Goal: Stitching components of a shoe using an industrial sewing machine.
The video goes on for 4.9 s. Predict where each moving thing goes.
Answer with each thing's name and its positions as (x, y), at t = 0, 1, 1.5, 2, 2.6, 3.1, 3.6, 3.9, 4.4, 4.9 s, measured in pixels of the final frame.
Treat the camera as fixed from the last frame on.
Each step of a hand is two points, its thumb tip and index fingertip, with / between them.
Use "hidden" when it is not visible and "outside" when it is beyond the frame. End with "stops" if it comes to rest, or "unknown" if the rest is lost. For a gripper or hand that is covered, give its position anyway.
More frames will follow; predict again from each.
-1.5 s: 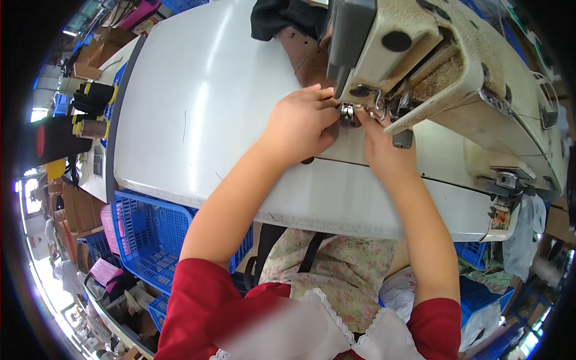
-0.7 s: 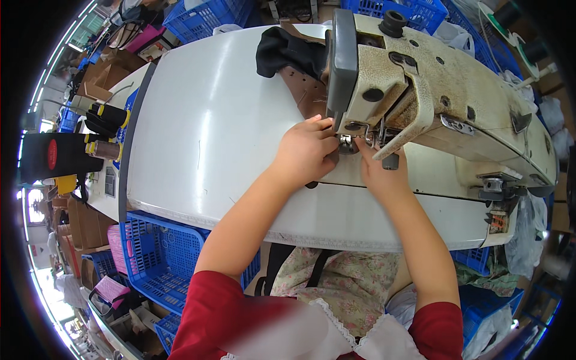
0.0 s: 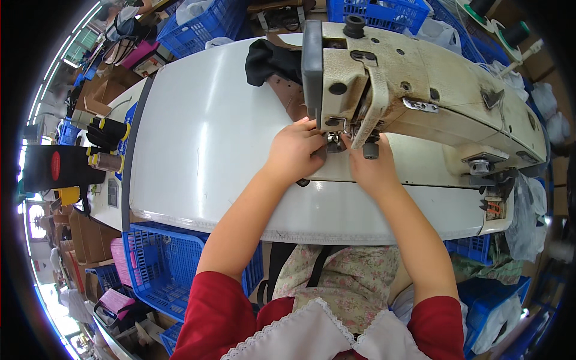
brown shoe upper with black lining: (284, 81) (257, 65) (254, 64) (258, 67) (261, 69) (246, 111) (229, 116) (235, 116) (246, 113) (259, 107)
orange thread snips: (491, 208) (491, 208) (491, 208) (491, 208) (491, 208) (491, 208) (489, 206) (486, 206) (431, 229) (309, 168)
left hand: (317, 153)/(321, 146) (288, 127)/(301, 120) (295, 122)/(305, 119) (300, 125)/(313, 119) (297, 124)/(311, 118) (283, 143)/(290, 120) (279, 141)/(286, 119) (286, 141)/(294, 118) (294, 145)/(304, 123) (310, 151)/(315, 125)
right hand: (355, 148)/(342, 133) (542, 137)/(543, 137) (532, 162)/(535, 161) (532, 162)/(534, 160) (534, 158)/(533, 158) (539, 192)/(543, 185) (491, 216)/(491, 209) (488, 209)/(489, 201) (437, 215)/(432, 207) (297, 148)/(352, 110)

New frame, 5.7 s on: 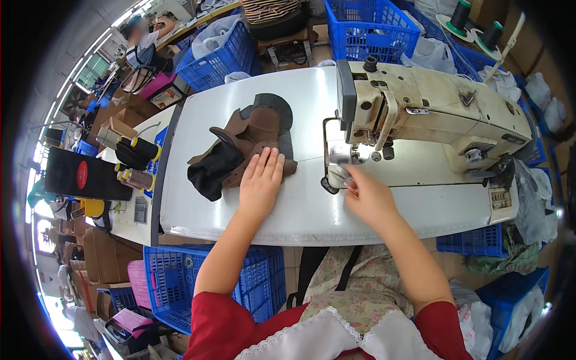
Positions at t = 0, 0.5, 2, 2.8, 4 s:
brown shoe upper with black lining: (245, 144) hidden (265, 196) (234, 243) (242, 216)
orange thread snips: (347, 183) (304, 165) (365, 227) (367, 289) (386, 244)
right hand: (346, 192)/(347, 167) (321, 176)/(310, 155) (381, 237)/(368, 216) (367, 295)/(370, 283) (391, 260)/(377, 226)

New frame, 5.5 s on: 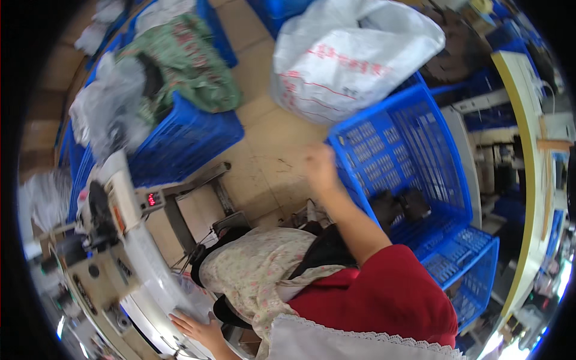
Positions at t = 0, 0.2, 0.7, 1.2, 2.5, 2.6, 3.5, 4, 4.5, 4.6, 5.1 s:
brown shoe upper with black lining: (385, 208) (385, 208) (385, 208) (370, 219) (373, 146) (331, 119) (221, 359) outside outside outside (239, 340)
left hand: (203, 321)/(176, 313) (194, 322)/(169, 310) (193, 322)/(162, 312) (189, 331)/(158, 318) (203, 318)/(177, 312) (204, 313)/(177, 309) outside/(199, 338) (235, 344)/(201, 320) (242, 324)/(207, 294) (237, 320)/(211, 289) (227, 349)/(213, 319)
right hand: (306, 166)/(301, 155) (377, 182)/(381, 179) (341, 193)/(344, 185) (381, 218)/(387, 215) (395, 149)/(395, 143) (374, 146)/(370, 136) (279, 300)/(265, 296) (228, 331)/(216, 328) (266, 310)/(245, 310) (258, 315)/(236, 316) (236, 284)/(236, 283)

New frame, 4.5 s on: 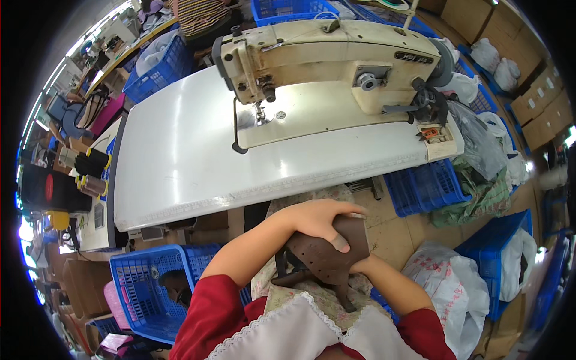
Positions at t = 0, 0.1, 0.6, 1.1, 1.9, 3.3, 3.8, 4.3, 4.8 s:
brown shoe upper with black lining: (326, 254) (323, 257) (328, 247) (334, 254) (334, 252) (276, 209) (270, 213) (272, 209) (262, 208)
curved black strip: hidden hidden hidden hidden hidden hidden hidden (451, 91) (441, 109)
left hand: (341, 250)/(361, 210) (343, 245)/(358, 211) (292, 212)/(314, 193) (330, 222)/(339, 206) (327, 221)/(336, 210) (253, 188)/(253, 187) (250, 192)/(247, 190) (254, 186)/(251, 183) (246, 187)/(245, 184)
right hand: (325, 262)/(321, 236) (329, 259)/(326, 230) (353, 235)/(341, 227) (354, 236)/(341, 229) (350, 239)/(335, 236) (434, 94)/(439, 93) (435, 86)/(442, 88) (456, 87)/(454, 89) (438, 106)/(445, 109)

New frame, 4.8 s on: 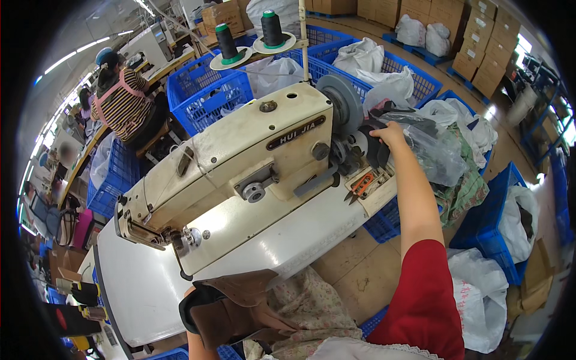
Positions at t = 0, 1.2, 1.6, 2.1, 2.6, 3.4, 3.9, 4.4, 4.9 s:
brown shoe upper with black lining: (232, 308) (219, 309) (221, 307) (222, 310) (226, 303) (213, 287) (214, 289) (207, 288) (212, 307)
curved black strip: (376, 133) (380, 135) (390, 127) (426, 92) (412, 178) (344, 220) (336, 230) (312, 227) (252, 267)
left hand: (212, 296)/(210, 292) (207, 287)/(206, 281) (208, 284)/(207, 278) (207, 290)/(206, 284) (207, 287)/(207, 278) (178, 297)/(170, 284) (175, 301)/(167, 288) (170, 301)/(169, 289) (188, 318)/(186, 300)
right hand: (371, 132)/(380, 130) (373, 141)/(381, 136) (385, 138)/(389, 136) (425, 98)/(426, 102) (418, 188)/(411, 182) (357, 243)/(349, 222) (344, 248)/(334, 231) (324, 250)/(317, 232) (246, 286)/(257, 262)

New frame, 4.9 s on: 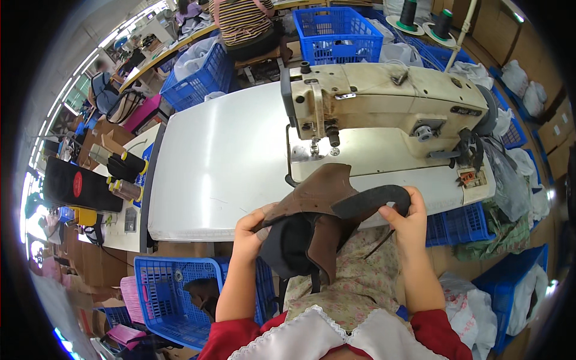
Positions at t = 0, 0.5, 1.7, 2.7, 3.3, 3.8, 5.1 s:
brown shoe upper with black lining: (308, 223) (291, 227) (289, 209) (293, 209) (292, 206) stops
curved black strip: (389, 194) (361, 217) (346, 198) (353, 191) (355, 214) (358, 207) (350, 213)
left hand: (274, 226)/(277, 207) (257, 197)/(288, 190) (298, 186)/(277, 179) (297, 178)/(287, 175) (300, 172)/(282, 174) (299, 167)/(282, 173) (299, 166)/(287, 169)
right hand: (376, 209)/(391, 193) (343, 225)/(362, 216) (347, 206)/(346, 191) (346, 192)/(349, 182) (327, 184)/(331, 175) (333, 174)/(335, 166) (332, 171)/(335, 169)

